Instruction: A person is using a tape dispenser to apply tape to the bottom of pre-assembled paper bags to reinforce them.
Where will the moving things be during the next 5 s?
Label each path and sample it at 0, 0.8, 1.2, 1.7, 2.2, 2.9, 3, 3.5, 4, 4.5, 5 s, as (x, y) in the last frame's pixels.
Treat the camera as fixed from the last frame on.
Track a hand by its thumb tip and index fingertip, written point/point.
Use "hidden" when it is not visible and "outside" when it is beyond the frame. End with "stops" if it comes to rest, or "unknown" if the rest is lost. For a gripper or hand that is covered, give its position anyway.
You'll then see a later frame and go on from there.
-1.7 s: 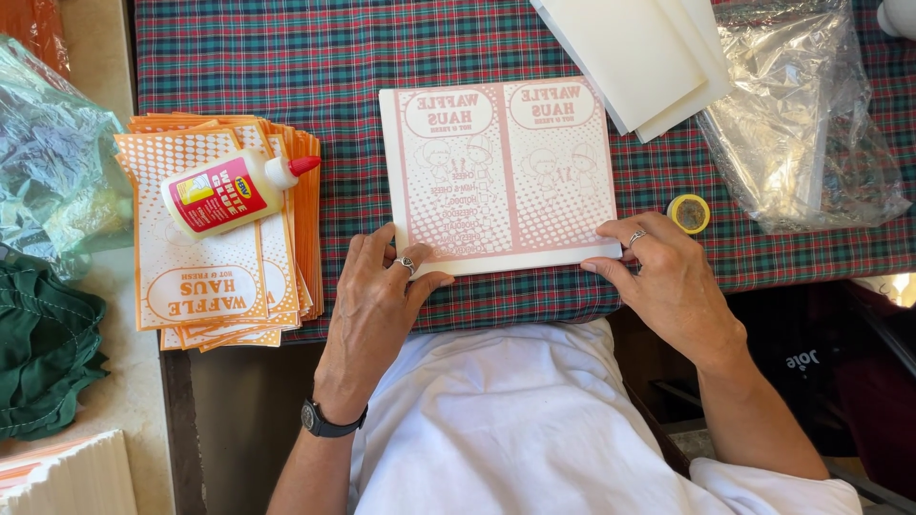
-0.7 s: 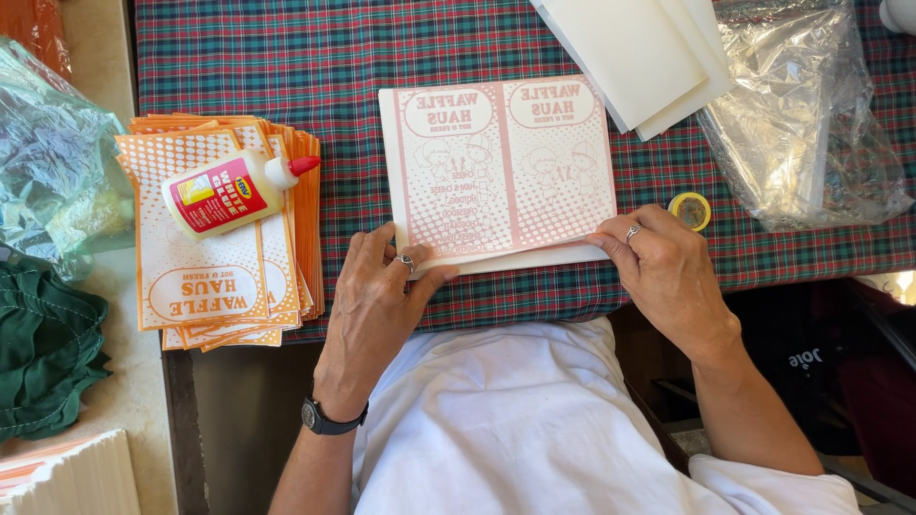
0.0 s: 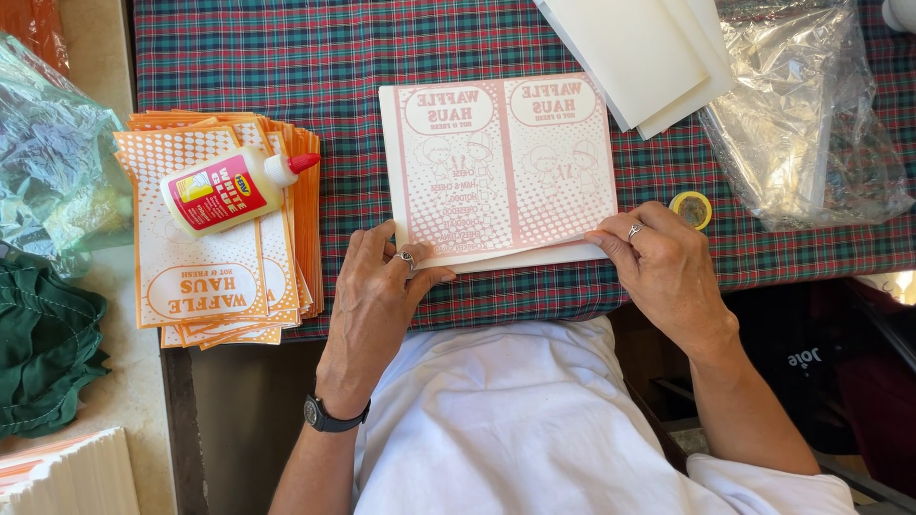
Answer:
left hand: (445, 266)/(424, 245) (447, 262)/(426, 252) (439, 259)/(424, 244) (447, 272)/(427, 248) (433, 276)/(417, 265) (420, 250)/(412, 260) (418, 249)/(412, 259) (419, 248)/(411, 260) (416, 249)/(389, 243) (436, 282)/(446, 250) (502, 306)/(499, 247)
right hand: (593, 230)/(598, 234) (530, 258)/(526, 256) (529, 245)/(529, 250) (504, 257)/(507, 266) (507, 255)/(509, 264) (502, 241)/(509, 246) (502, 241)/(510, 244) (503, 239)/(508, 243) (504, 237)/(507, 240) (505, 235)/(508, 236) (532, 237)/(531, 241)

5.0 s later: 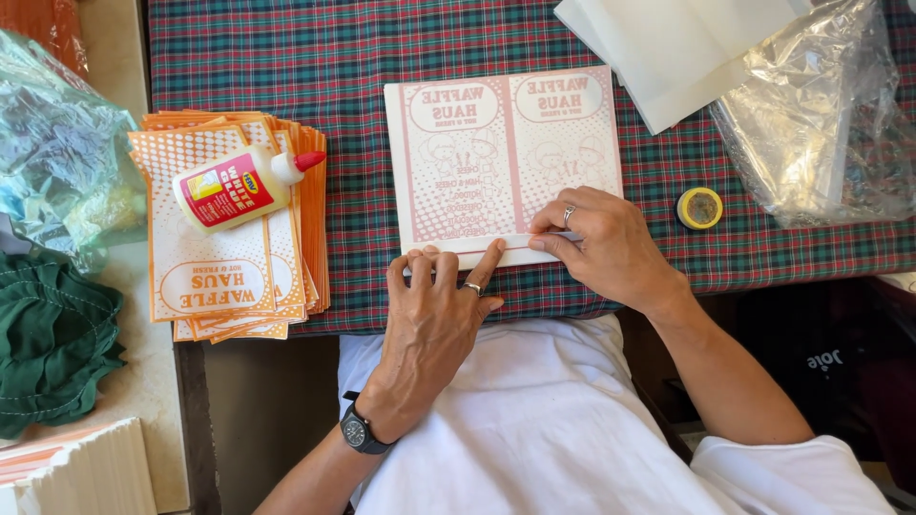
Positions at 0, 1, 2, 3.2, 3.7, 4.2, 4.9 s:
left hand: (504, 300)/(501, 242) (513, 326)/(515, 237) (511, 325)/(524, 234) (508, 332)/(520, 245) (505, 330)/(513, 242) (506, 319)/(512, 232) (503, 321)/(514, 231)
right hand: (534, 232)/(533, 236) (549, 232)/(550, 228) (578, 236)/(598, 206) outside outside (648, 52)/(678, 2) (659, 208)/(675, 183)

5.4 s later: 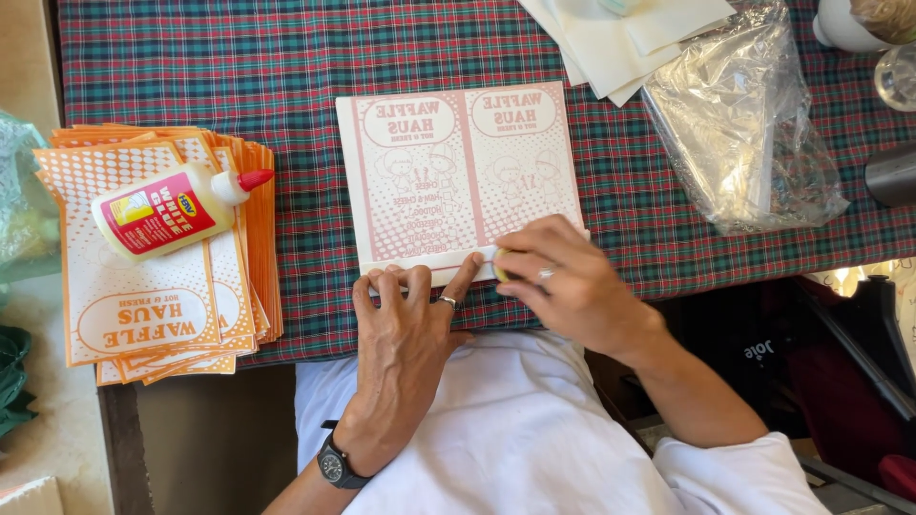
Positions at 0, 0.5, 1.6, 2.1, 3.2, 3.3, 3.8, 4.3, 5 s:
printed Waffle Haus paper bag sheet: (467, 177) (466, 178) (462, 176) (463, 182) (465, 181) (462, 180) (464, 182) (462, 183) (426, 192)
small round yellow tape roll: (507, 265) (496, 265) (495, 262) (418, 264) (404, 260) (439, 261) (321, 255) (300, 248) (300, 248)
left hand: (474, 338)/(477, 250) (469, 338)/(473, 248) (467, 337)/(414, 247) (452, 312)/(421, 256) (423, 278)/(424, 258) (453, 276)/(454, 256) (331, 276)/(351, 266) (354, 278)/(354, 294) (376, 268)/(398, 261)
right hand: (494, 284)/(495, 265) (479, 277)/(481, 264) (471, 284)/(485, 231) (465, 281)/(469, 255) (476, 280)/(469, 263) (475, 282)/(467, 263) (474, 284)/(466, 262) (455, 278)/(465, 266) (495, 234)/(488, 243)

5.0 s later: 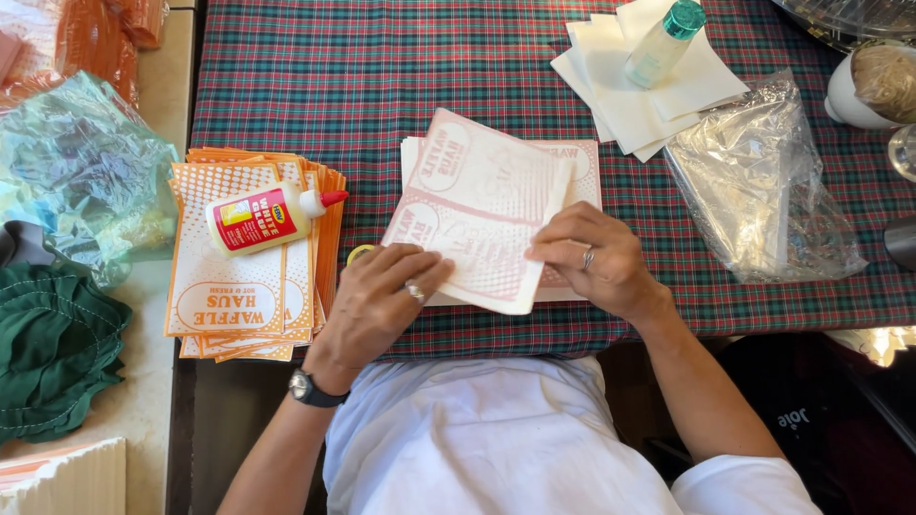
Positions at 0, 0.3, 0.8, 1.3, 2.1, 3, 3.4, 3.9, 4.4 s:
printed Waffle Haus paper bag sheet: (479, 210) (478, 185) (490, 182) (500, 180) (505, 175) (505, 176) (505, 181) stops
left hand: (431, 271)/(451, 265) (472, 261)/(481, 254) (510, 277)/(487, 267) (551, 267)/(535, 266) (550, 266)/(533, 266) (549, 266)/(537, 245) (527, 278)/(511, 252) (460, 254)/(436, 264) (457, 254)/(434, 269)
right hand: (534, 250)/(528, 257) (556, 266)/(553, 262) (566, 263)/(564, 266) (566, 266)/(564, 263) (579, 266)/(579, 269) (582, 273)/(576, 268) (571, 300)/(560, 279) (526, 317)/(525, 270) (525, 316)/(523, 271)

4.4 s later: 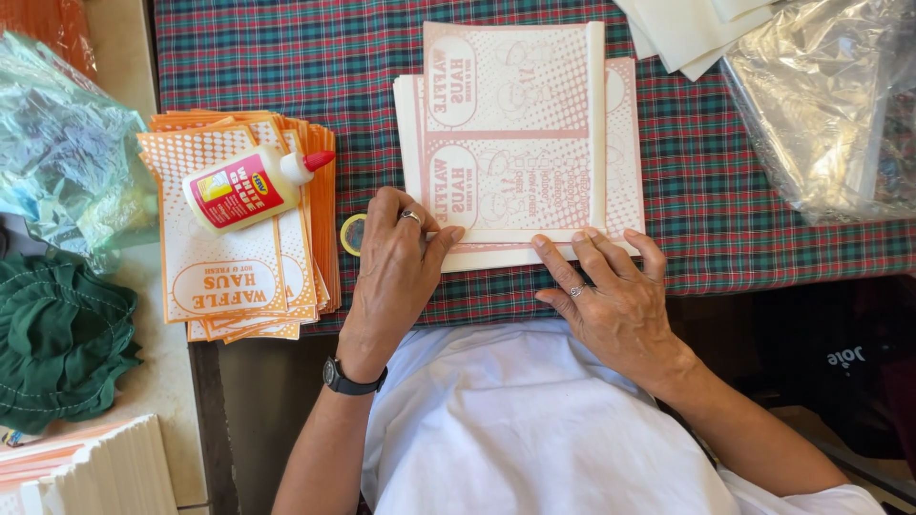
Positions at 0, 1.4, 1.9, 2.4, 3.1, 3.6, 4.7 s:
printed Waffle Haus paper bag sheet: (515, 133) (520, 134) (510, 134) (505, 132) (498, 143) (507, 135) (509, 142)
small round yellow tape roll: (356, 235) hidden (433, 240) (389, 237) (387, 232) (385, 227) (560, 252)
left hand: (457, 225)/(433, 243) (400, 254)/(397, 234) (450, 253)/(458, 229) (407, 240)/(412, 222) (512, 264)/(514, 250) (422, 233)/(415, 210) (519, 265)/(496, 237)
right hand: (537, 291)/(534, 241) (534, 293)/(527, 245) (535, 290)/(524, 244) (532, 286)/(522, 243) (557, 274)/(564, 220) (562, 274)/(555, 230) (541, 266)/(548, 250)

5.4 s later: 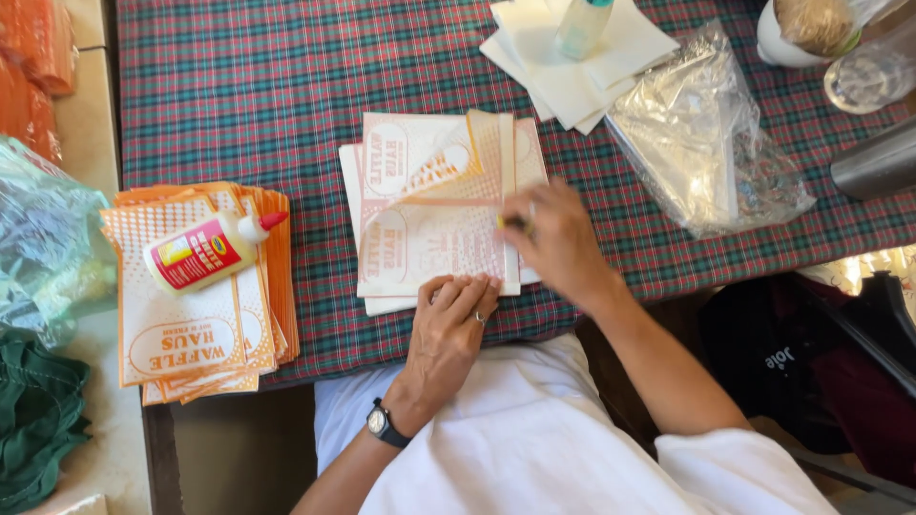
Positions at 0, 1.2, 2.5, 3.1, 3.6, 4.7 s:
printed Waffle Haus paper bag sheet: (438, 205) (405, 296) (389, 342) (396, 329) (412, 180) (422, 206)
small round yellow tape roll: (514, 223) (518, 196) (518, 196) (518, 196) hidden (516, 184)
left hand: (499, 300)/(498, 282) (444, 320)/(447, 309) (386, 285)/(375, 277) (380, 291)/(376, 285) (399, 231)/(410, 232) (419, 287)/(415, 288)
right hand: (500, 231)/(505, 220) (466, 248)/(460, 239) (474, 330)/(472, 319) (462, 321)/(462, 302) (512, 212)/(505, 219) (500, 204)/(506, 188)

